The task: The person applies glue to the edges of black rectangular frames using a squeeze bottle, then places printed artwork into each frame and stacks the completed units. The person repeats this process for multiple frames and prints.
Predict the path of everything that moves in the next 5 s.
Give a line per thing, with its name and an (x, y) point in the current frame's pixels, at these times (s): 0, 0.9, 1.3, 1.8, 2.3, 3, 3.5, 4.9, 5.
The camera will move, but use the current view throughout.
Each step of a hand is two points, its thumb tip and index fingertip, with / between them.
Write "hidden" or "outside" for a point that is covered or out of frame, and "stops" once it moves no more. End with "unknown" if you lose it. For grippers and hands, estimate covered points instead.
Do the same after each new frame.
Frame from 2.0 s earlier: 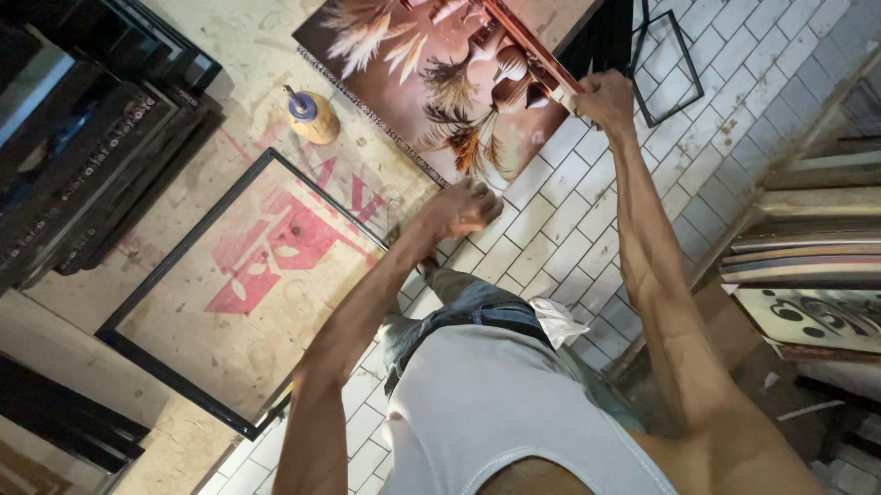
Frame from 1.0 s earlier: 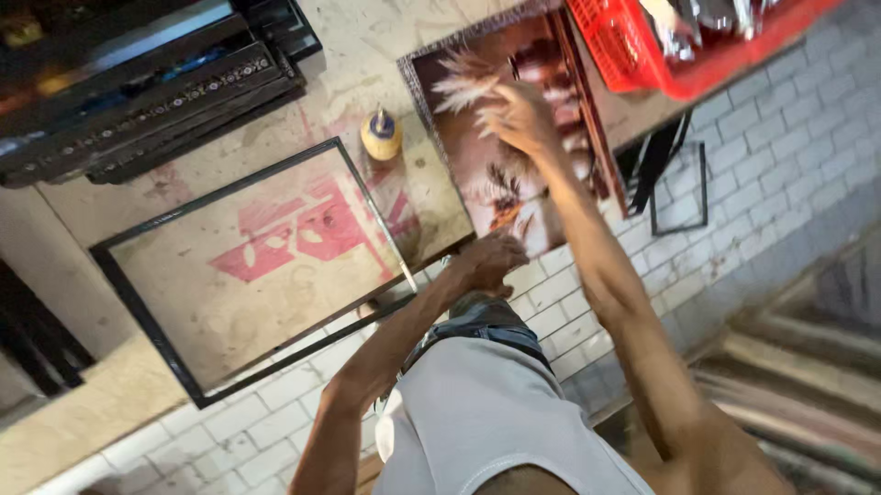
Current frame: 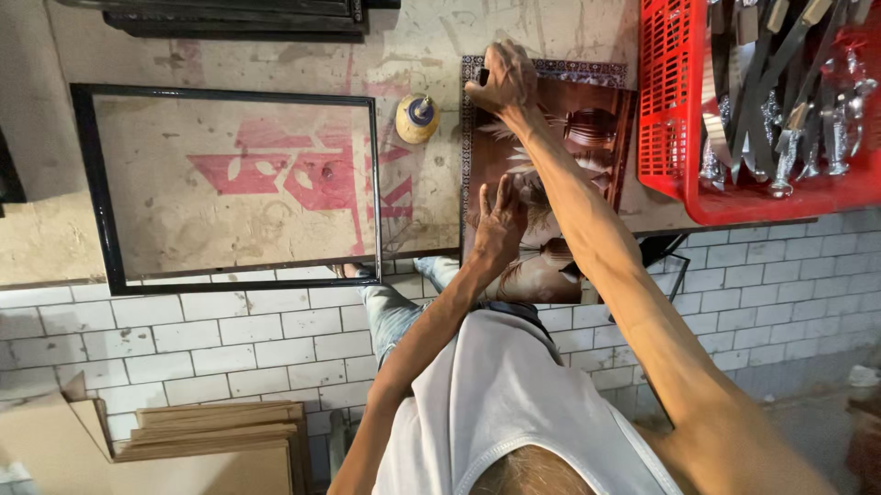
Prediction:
print of vases with dried grasses: (548, 190) (564, 183) (508, 207) (320, 256) (253, 203) (262, 184) (265, 185) (271, 190) (267, 192)
black rectangular frame: (230, 188) (230, 188) (230, 188) (230, 188) (230, 188) (245, 185) (247, 187) (249, 197) (245, 201)
left hand: (511, 226)/(524, 187) (491, 204)/(488, 214) (409, 266)/(414, 259) (150, 326)/(159, 298) (136, 281)/(111, 256) (152, 248)/(127, 227) (148, 262)/(126, 245) (291, 286)/(251, 230) (285, 287)/(241, 231)
right hand: (461, 72)/(484, 53) (488, 80)/(503, 42) (631, 313)/(647, 309) (443, 296)/(468, 273) (388, 214)/(402, 183) (389, 198)/(403, 167) (397, 193)/(412, 171) (242, 161)/(229, 66) (251, 165)/(245, 76)

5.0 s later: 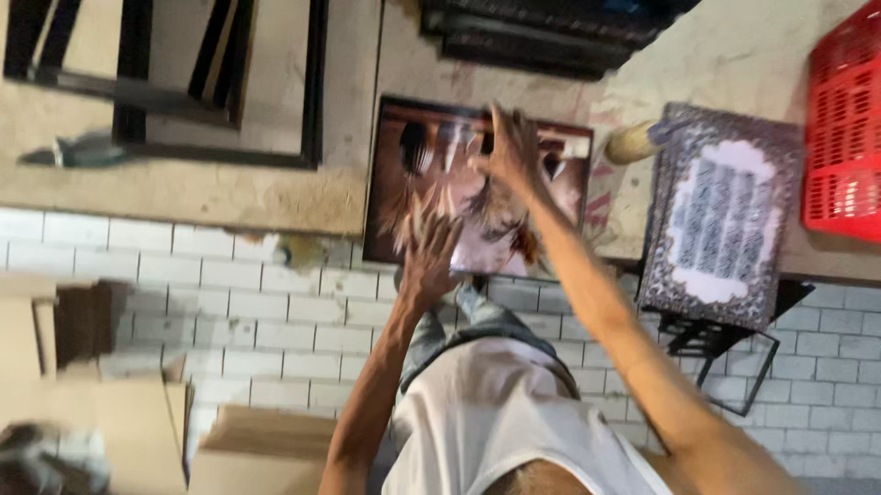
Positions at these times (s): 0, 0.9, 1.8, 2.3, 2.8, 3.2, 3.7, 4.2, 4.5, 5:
print of vases with dried grasses: (479, 190) (477, 213) outside outside hidden hidden hidden hidden hidden hidden
black rectangular frame: (479, 190) (476, 217) outside outside hidden hidden hidden hidden hidden hidden
black rectangular frame: (127, 41) (127, 41) (127, 41) (127, 41) (127, 41) (149, 16) (122, 47) (116, 59) (109, 52) (104, 22)
left hand: (465, 277)/(451, 219) (354, 281)/(355, 247) outside outside outside (217, 100)/(200, 80) (257, 123)/(224, 65) (251, 106)/(244, 101) (244, 113)/(248, 109) (247, 105)/(238, 97)
right hand: (468, 167)/(494, 97) (592, 286)/(589, 271) unknown

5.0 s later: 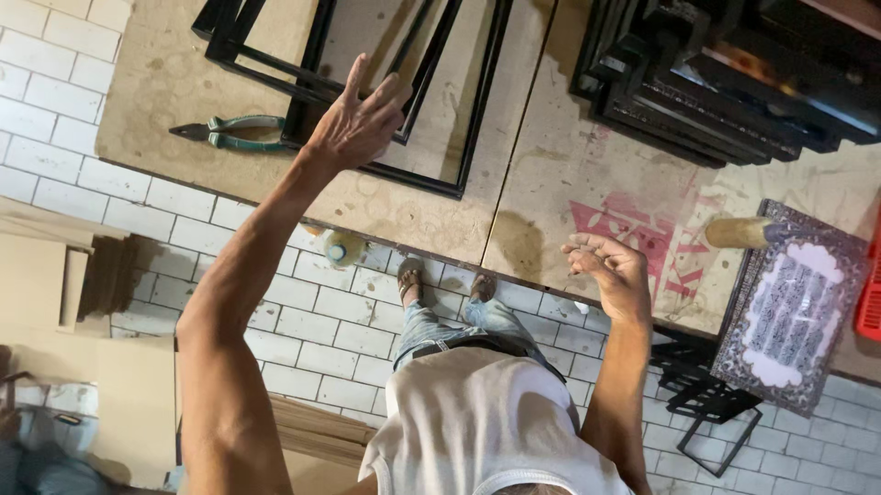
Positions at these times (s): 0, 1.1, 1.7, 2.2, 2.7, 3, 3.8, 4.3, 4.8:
yellow glue squeeze bottle with blue nozzle: (741, 232) (741, 232) (741, 232) (745, 219) (614, 253) (560, 257) (556, 263) (582, 193) (582, 155)
black rectangular frame: (337, 34) (417, 131) (573, 224) (555, 226) (582, 230) stops
left hand: (395, 119)/(389, 111) (377, 288)/(398, 286) (443, 260)/(460, 249) (462, 270)/(427, 251) (489, 286)/(460, 255) (498, 286)/(472, 251) stops
right hand: (580, 255)/(576, 243) (602, 213)/(579, 185) (662, 308)/(664, 298) (762, 213)/(737, 186) (603, 271)/(599, 257) (552, 272)/(552, 250) (545, 279)/(555, 244) (566, 205)/(573, 186) (559, 161)/(584, 133)

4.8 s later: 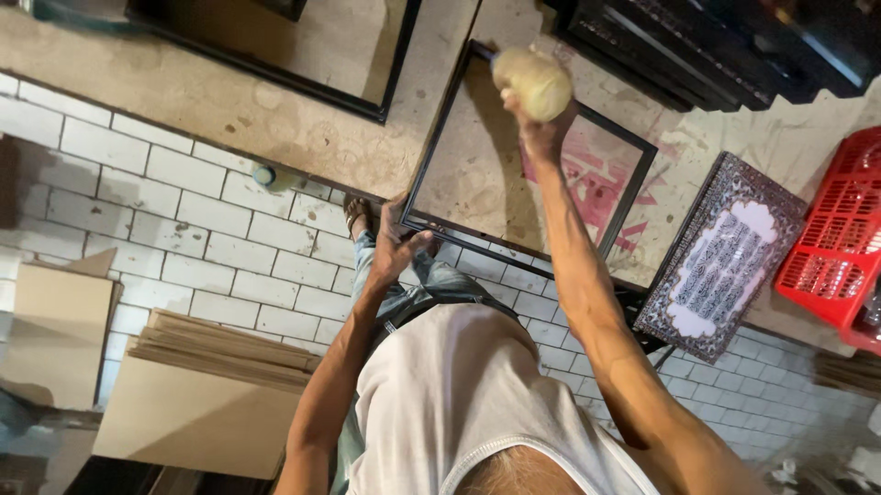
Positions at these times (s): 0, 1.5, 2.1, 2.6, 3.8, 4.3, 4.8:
yellow glue squeeze bottle with blue nozzle: (533, 83) (572, 310) (538, 226) (488, 206) hidden (701, 164) (701, 164)
black rectangular frame: (530, 165) (519, 159) (518, 188) (524, 189) (529, 164) stops
left hand: (431, 233)/(409, 195) (403, 230)/(396, 210) (385, 219)/(409, 215) (394, 217)/(408, 217) (425, 246)/(431, 250) (575, 306)/(587, 297) (591, 299)/(614, 295)
right hand: (509, 88)/(542, 54) (556, 312)/(578, 285) (526, 254)/(532, 221) (473, 229)/(473, 206) unknown

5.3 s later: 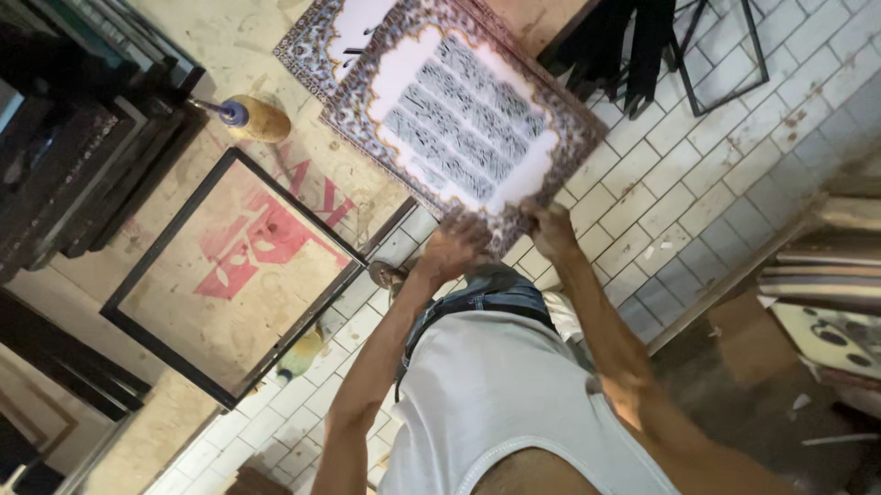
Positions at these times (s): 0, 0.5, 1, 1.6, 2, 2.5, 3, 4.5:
black rectangular frame: (235, 275) (235, 275) (235, 275) (235, 275) (238, 274) (257, 263) (262, 254) (278, 291)
ornate print with four lines of calligraphy: (463, 121) (516, 161) (302, 288) (236, 280) (238, 276) (253, 266) (257, 258) (275, 295)
left hand: (487, 247)/(483, 226) (415, 189)/(396, 172) (262, 375)/(241, 363) (230, 359)/(212, 353) (237, 356)/(219, 348) (270, 374)/(259, 372) (273, 361)/(275, 358) (275, 392)/(255, 370)
right hand: (533, 192)/(531, 189) (620, 191)/(622, 171) (446, 229)/(444, 191) (342, 212)/(337, 181) (345, 211)/(340, 176) (405, 226)/(417, 213) (404, 219)/(407, 217) (411, 238)/(405, 223)

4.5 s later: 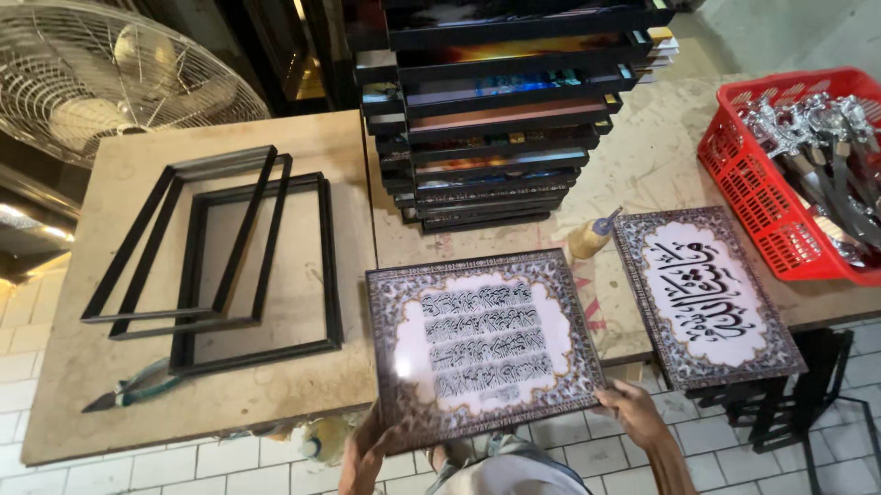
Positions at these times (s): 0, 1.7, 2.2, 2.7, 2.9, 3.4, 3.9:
yellow glue squeeze bottle with blue nozzle: (592, 238) (592, 238) (592, 238) (592, 238) (592, 238) (592, 234) (609, 273)
black rectangular frame: (182, 237) (182, 237) (153, 264) (139, 291) (264, 295) (462, 361) (485, 313)
right hand: (599, 388)/(590, 376) (650, 223)/(651, 214) (572, 318)/(570, 311) (569, 328)/(567, 323) (609, 291)/(589, 294) (600, 225)/(569, 224) (619, 296)/(600, 265)

